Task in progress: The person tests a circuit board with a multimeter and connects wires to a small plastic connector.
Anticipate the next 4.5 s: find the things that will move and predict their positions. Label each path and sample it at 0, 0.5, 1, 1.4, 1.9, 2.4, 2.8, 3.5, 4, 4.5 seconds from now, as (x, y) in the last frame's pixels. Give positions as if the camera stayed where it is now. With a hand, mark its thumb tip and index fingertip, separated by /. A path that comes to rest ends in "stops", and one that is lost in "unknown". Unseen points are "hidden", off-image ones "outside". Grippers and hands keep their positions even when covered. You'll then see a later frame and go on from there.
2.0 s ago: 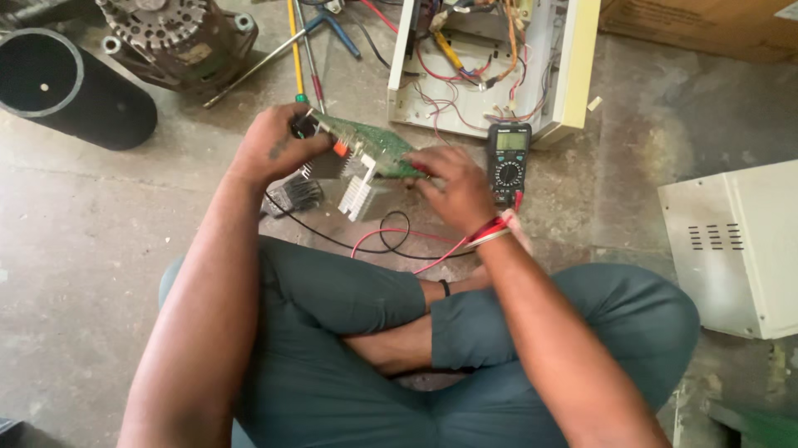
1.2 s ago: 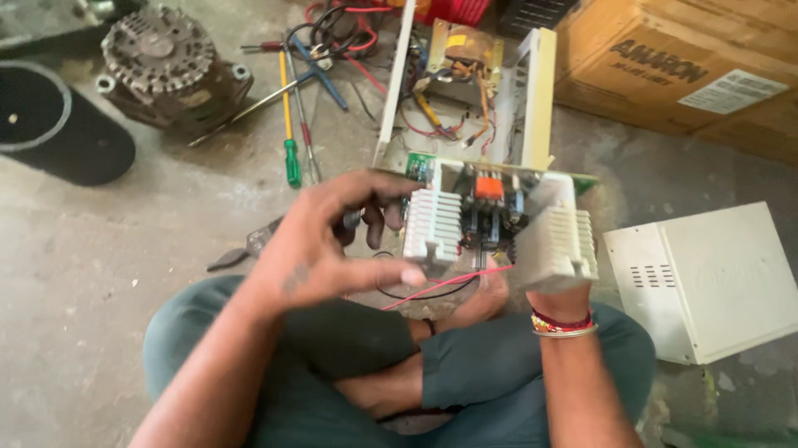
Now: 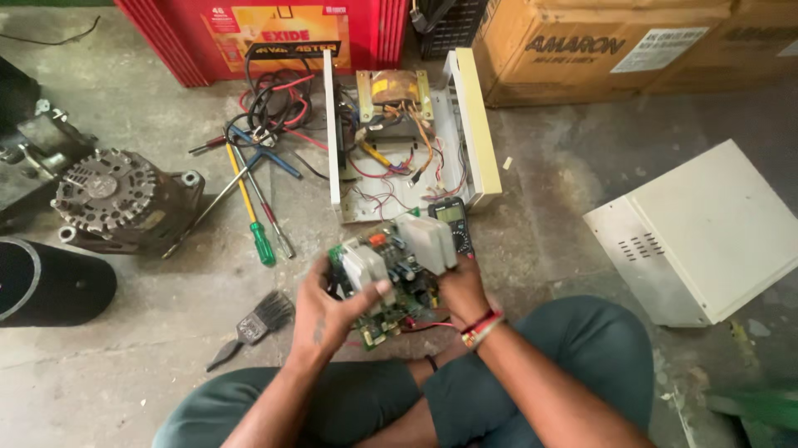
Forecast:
green circuit board with heat sinks: (393, 276) (361, 284) (387, 287) (399, 288) (386, 290) (394, 292) (392, 290) (390, 290) (396, 288) (395, 286)
orange blade fuse: (382, 238) (345, 239) (394, 260) (405, 265) (392, 268) (398, 270) stops
orange blade fuse: (374, 240) (339, 242) (388, 264) (401, 268) hidden hidden hidden hidden hidden hidden
left hand: (383, 285)/(350, 253) (336, 270)/(322, 258) (401, 316)/(361, 263) (411, 331)/(376, 265) (403, 322)/(370, 266) (405, 325)/(383, 267) (403, 328)/(380, 265) (401, 325)/(377, 263) (403, 328)/(383, 262) (400, 330)/(386, 264)
right hand: (435, 269)/(425, 253) (420, 285)/(411, 267) (388, 275)/(400, 259) (395, 279)/(410, 263) (385, 278)/(392, 270) (393, 278)/(404, 265) (391, 277)/(399, 264) (393, 278)/(397, 267) (396, 277)/(402, 269) (397, 277)/(403, 270)

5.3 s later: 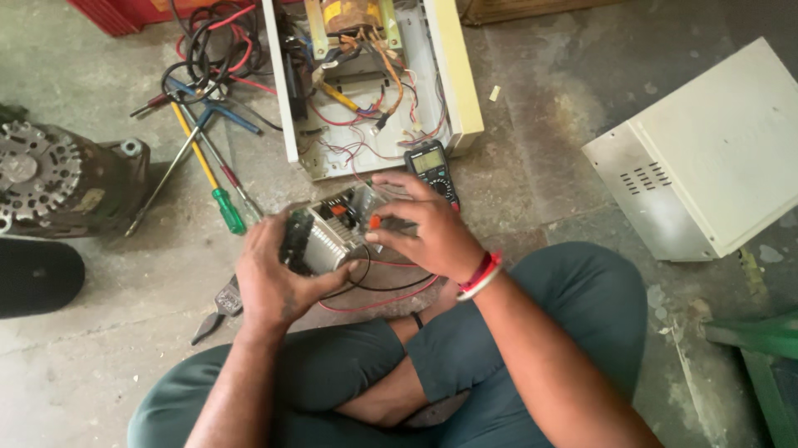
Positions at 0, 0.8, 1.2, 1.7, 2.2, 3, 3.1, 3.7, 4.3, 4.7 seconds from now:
green circuit board with heat sinks: (334, 233) (336, 236) (342, 234) (334, 234) (330, 232) (326, 239) (323, 242) (317, 241) (317, 245) (326, 247)
orange blade fuse: (374, 223) (402, 186) (421, 194) (436, 248) (446, 264) (480, 118) (485, 72) (482, 104) (474, 105) (474, 105)
orange blade fuse: (338, 210) (340, 218) (343, 214) (335, 207) (331, 208) (320, 213) (318, 216) (316, 221) (326, 226) (334, 226)
left hand: (352, 265)/(297, 211) (354, 270)/(301, 214) (357, 265)/(301, 211) (343, 249)/(283, 206) (338, 249)/(272, 208) (326, 267)/(271, 219) (325, 269)/(265, 221) (315, 286)/(264, 234) (336, 295)/(276, 243) (345, 290)/(286, 247)
right hand: (371, 241)/(374, 222) (425, 187)/(414, 179) (437, 199)/(430, 186) (450, 254)/(436, 235) (456, 268)/(444, 249) (496, 128)/(484, 129) (495, 74)/(491, 74) (490, 95)/(497, 95) (326, 237)/(338, 223) (327, 238)/(344, 224)

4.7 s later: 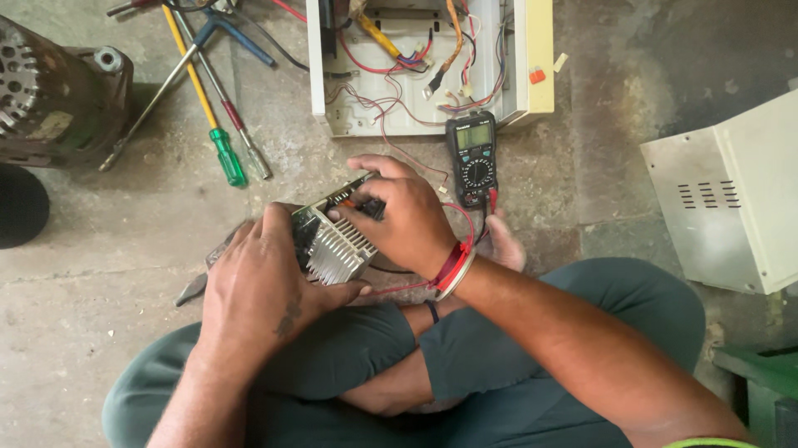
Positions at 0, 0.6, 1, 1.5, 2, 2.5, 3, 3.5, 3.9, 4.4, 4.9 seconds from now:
green circuit board with heat sinks: (335, 230) (341, 235) (345, 230) (343, 232) (342, 236) (334, 229) (332, 215) (320, 216) stops
orange blade fuse: (347, 204) (351, 203) (354, 203) (352, 204) (352, 208) (361, 189) (391, 152) (427, 200) (431, 205) (431, 208) (440, 213)
left hand: (354, 286)/(288, 226) (364, 291)/(298, 235) (365, 290)/(299, 233) (365, 290)/(294, 234) (364, 295)/(294, 234) (351, 282)/(281, 218) (340, 270)/(264, 203) (336, 264)/(272, 198) (340, 263)/(276, 199) (337, 264)/(273, 190) (337, 262)/(270, 192)
right hand: (336, 218)/(358, 203) (341, 223)/(363, 209) (348, 219)/(362, 203) (347, 220)/(365, 206) (351, 222)/(366, 206) (350, 205)/(350, 186) (408, 160)/(375, 155) (455, 212)/(426, 189) (462, 220)/(440, 197) (460, 226)/(447, 203) (475, 227)/(462, 203)

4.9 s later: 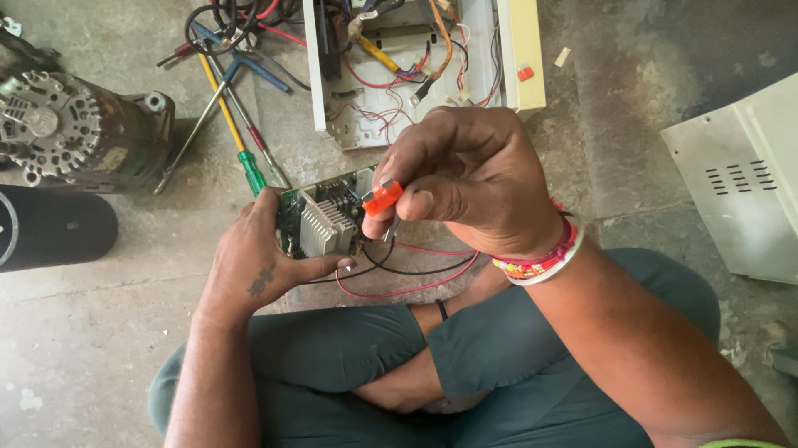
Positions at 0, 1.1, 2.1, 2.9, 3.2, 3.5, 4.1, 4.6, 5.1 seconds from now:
orange blade fuse: (383, 198) (353, 268) (351, 261) (353, 257) (351, 256) (350, 255) (352, 250) (355, 227) (358, 233)
left hand: (342, 264)/(280, 204) (340, 267)/(278, 215) (337, 262)/(275, 214) (340, 266)/(275, 215) (340, 265)/(277, 213) (340, 266)/(276, 214) (338, 264)/(274, 214) (331, 258)/(270, 207) (325, 259)/(265, 213)
right hand: (413, 208)/(406, 188) (373, 269)/(373, 248) (372, 267)/(373, 246) (371, 263)/(375, 240) (372, 264)/(373, 240) (372, 266)/(373, 238) (372, 260)/(372, 236) (375, 230)/(371, 211) (378, 230)/(376, 210)

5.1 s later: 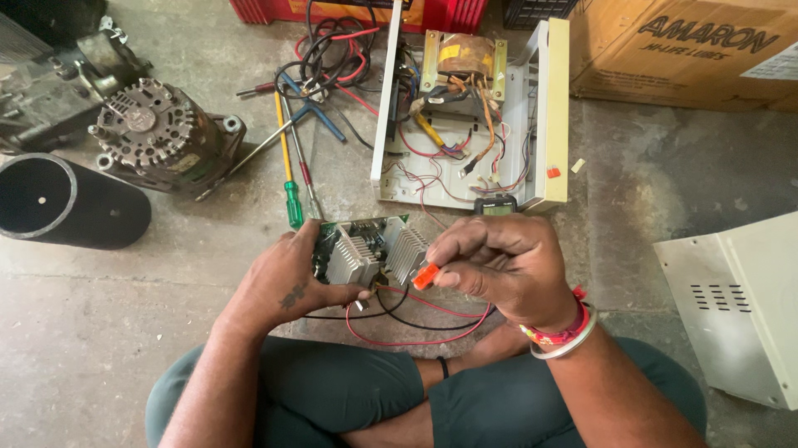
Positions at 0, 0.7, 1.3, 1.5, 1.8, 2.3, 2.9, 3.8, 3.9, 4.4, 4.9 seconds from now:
green circuit board with heat sinks: (365, 253) (365, 268) (377, 297) (362, 283) (359, 267) (344, 260) (345, 275) (356, 256) (349, 253) (330, 249) (334, 246)
orange blade fuse: (425, 276) (484, 227) (432, 241) (429, 238) (432, 241) (431, 238) hidden hidden hidden hidden hidden
left hand: (363, 296)/(315, 243) (349, 318)/(331, 240) (345, 343)/(356, 253) (330, 330)/(331, 239) (332, 314)/(314, 239) (329, 288)/(303, 216) (328, 281)/(298, 221) (329, 291)/(315, 220) (330, 286)/(312, 215) (321, 260)/(305, 205) (316, 245)/(306, 203)
right hand: (445, 277)/(444, 260) (502, 227)/(498, 220) (434, 243)/(434, 235) (430, 242)/(430, 235) (434, 241)/(431, 235) (432, 240)/(428, 229) (431, 231)/(438, 230) (430, 252)/(431, 246) (431, 255)/(432, 249) (436, 253)/(440, 246) (437, 246)/(439, 240)

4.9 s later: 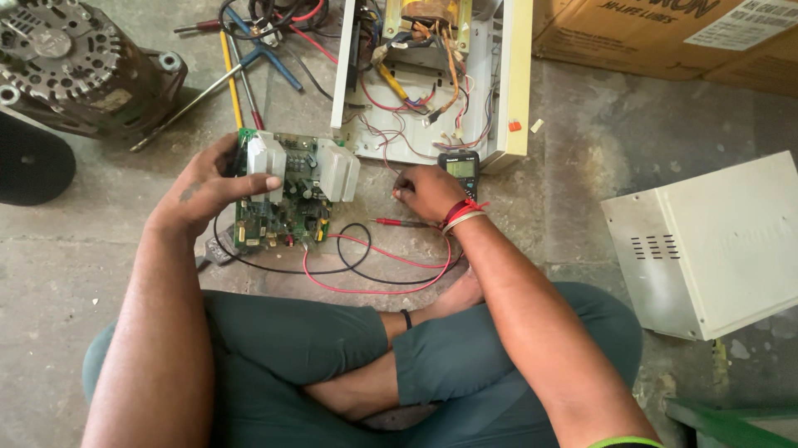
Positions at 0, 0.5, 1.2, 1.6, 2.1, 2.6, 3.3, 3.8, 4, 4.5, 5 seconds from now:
green circuit board with heat sinks: (292, 188) (293, 189) (290, 190) (297, 194) (309, 192) stops
orange blade fuse: (515, 126) (518, 124) (523, 120) (453, 102) (343, 165) (337, 170) (330, 178) stops
left hand: (272, 184)/(260, 143) (275, 182)/(257, 141) (280, 185)/(264, 148) (292, 203)/(259, 142) (308, 236)/(266, 160) (308, 246)/(262, 172) (314, 245)/(270, 167) (320, 242)/(273, 161) (320, 242)/(271, 163) (319, 242)/(270, 167) (318, 246)/(276, 163)
right hand: (398, 196)/(400, 191) (485, 134)/(483, 129) (511, 126)/(523, 114) (455, 103)/(448, 87) (345, 170)/(341, 157) (336, 181)/(337, 169) (340, 189)/(337, 176) (339, 189)/(336, 177) (339, 190)/(336, 177) (340, 189)/(335, 176) (333, 191)/(334, 166)

